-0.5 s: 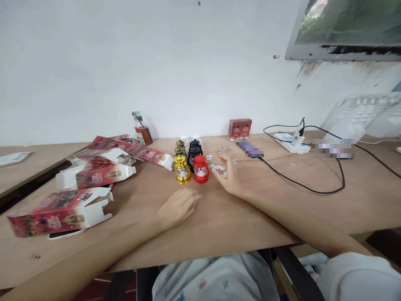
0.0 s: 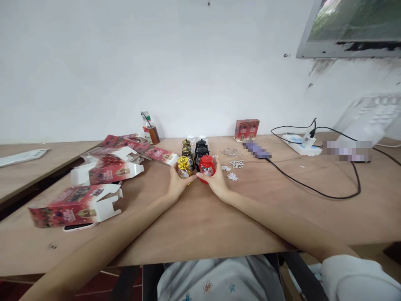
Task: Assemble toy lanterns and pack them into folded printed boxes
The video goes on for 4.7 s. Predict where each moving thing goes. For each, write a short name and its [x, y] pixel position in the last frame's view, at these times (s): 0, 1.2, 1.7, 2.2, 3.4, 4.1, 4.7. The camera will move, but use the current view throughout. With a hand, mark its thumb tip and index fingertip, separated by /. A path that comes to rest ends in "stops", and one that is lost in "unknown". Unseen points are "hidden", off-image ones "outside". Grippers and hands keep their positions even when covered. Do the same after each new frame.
gold toy lantern: [184, 167] [187, 164] [189, 160] hidden [186, 161] stops
left hand: [195, 175]/[179, 161] [196, 171]/[186, 155] [199, 165]/[186, 151] unknown
right hand: [197, 174]/[214, 155] [195, 170]/[206, 150] unknown

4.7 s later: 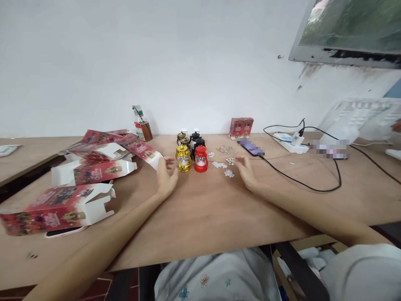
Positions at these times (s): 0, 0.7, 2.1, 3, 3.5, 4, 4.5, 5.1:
red printed lantern box: [236, 128] [236, 128] [234, 128] [203, 182] [204, 180] [197, 177] [197, 178] [194, 173]
left hand: [176, 168]/[174, 161] [202, 189]/[211, 178] [208, 200]/[222, 184] [198, 179]/[196, 171] [200, 178]/[198, 175] [187, 172]/[190, 170] [191, 174]/[192, 173] [186, 170]/[188, 168]
right hand: [232, 162]/[234, 158] [226, 173]/[225, 158] [232, 130]/[230, 123] [220, 173]/[218, 163] [228, 165]/[216, 165] [222, 171]/[221, 177] [217, 180]/[215, 168] [228, 164]/[227, 166]

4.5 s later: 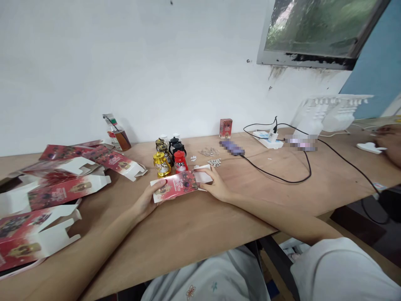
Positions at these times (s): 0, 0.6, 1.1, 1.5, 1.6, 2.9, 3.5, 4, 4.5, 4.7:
red printed lantern box: [176, 186] [173, 181] [166, 178] [163, 169] [163, 169] [164, 183] [166, 185] [165, 183] stops
red toy lantern: hidden [198, 171] [223, 151] [234, 159] [233, 160] [229, 159] stops
left hand: [169, 182]/[171, 181] [164, 179]/[166, 177] [157, 175]/[162, 173] [150, 170]/[171, 178] [150, 170]/[166, 177] [187, 202]/[189, 190] [190, 205]/[190, 195] [188, 199]/[189, 195] [182, 193]/[189, 193] [185, 197]/[188, 197]
right hand: [197, 185]/[194, 173] [205, 168]/[205, 170] [237, 138]/[238, 141] [238, 143]/[238, 145] [238, 144]/[238, 147] [192, 193]/[191, 178] [194, 193]/[192, 179] [195, 193]/[196, 176] [194, 198]/[191, 180] [194, 199]/[192, 184]

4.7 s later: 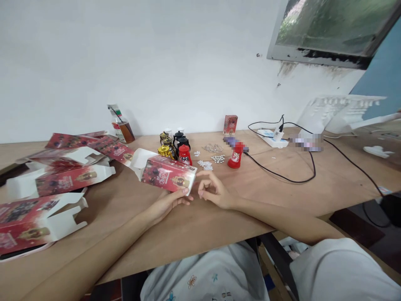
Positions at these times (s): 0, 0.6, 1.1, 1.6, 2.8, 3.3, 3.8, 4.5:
red printed lantern box: [169, 175] [170, 175] [174, 169] [169, 172] [158, 168] [63, 118] [63, 136] [63, 156]
flattened red printed box: [118, 150] [118, 150] [118, 150] [118, 150] [118, 150] [118, 150] [118, 150] [135, 155]
left hand: [190, 190]/[191, 191] [190, 192]/[189, 182] [184, 184]/[187, 179] [185, 191]/[190, 178] [175, 178]/[173, 176] [99, 132]/[91, 134] unknown
right hand: [198, 193]/[197, 179] [198, 191]/[205, 192] [199, 200]/[192, 195] [199, 201]/[191, 194] [203, 188]/[199, 167] [202, 191]/[194, 173] [202, 192]/[193, 178] [201, 194]/[191, 182]

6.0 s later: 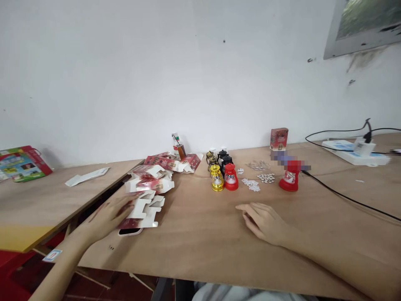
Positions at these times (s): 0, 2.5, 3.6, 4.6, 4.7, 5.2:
red printed lantern box: [152, 173] [146, 171] [143, 178] stops
red toy lantern: [291, 176] [296, 167] [249, 200] [239, 202] [237, 197] [235, 191]
left hand: [134, 207]/[139, 197] [186, 153]/[179, 156] [242, 206]/[241, 198] [229, 196]/[234, 202] [227, 193]/[231, 199] [228, 190]/[227, 190]
right hand: [248, 215]/[239, 211] [268, 181]/[267, 167] [274, 185]/[259, 183] [247, 201]/[250, 199] [249, 192]/[255, 199] [263, 179]/[258, 185]

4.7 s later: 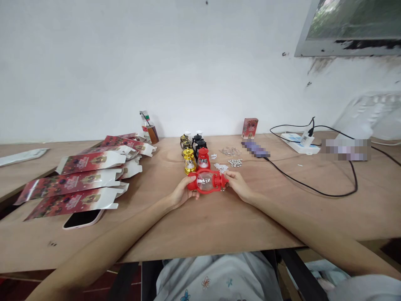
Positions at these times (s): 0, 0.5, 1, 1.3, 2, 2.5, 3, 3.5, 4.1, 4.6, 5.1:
red toy lantern: [207, 181] [205, 175] [206, 179] [206, 179] [207, 179] [204, 176] [205, 177] [205, 177] [206, 178] [197, 181] [204, 189]
thin wire lantern handle: hidden [225, 170] [221, 176] [222, 175] [225, 174] [228, 168] [230, 157] [231, 150] hidden hidden hidden
left hand: [197, 177]/[201, 183] [199, 174]/[198, 175] [205, 180]/[199, 178] [205, 180]/[199, 178] [202, 180]/[199, 179] [199, 176]/[197, 177] [200, 177]/[197, 177] [200, 178]/[197, 177] [203, 181]/[197, 176] [203, 185]/[198, 175] [205, 192]/[206, 183]
right hand: [218, 176]/[223, 182] [231, 164]/[227, 169] [222, 180]/[223, 181] [219, 180]/[225, 182] [224, 174]/[225, 174] [229, 166]/[231, 169] unknown

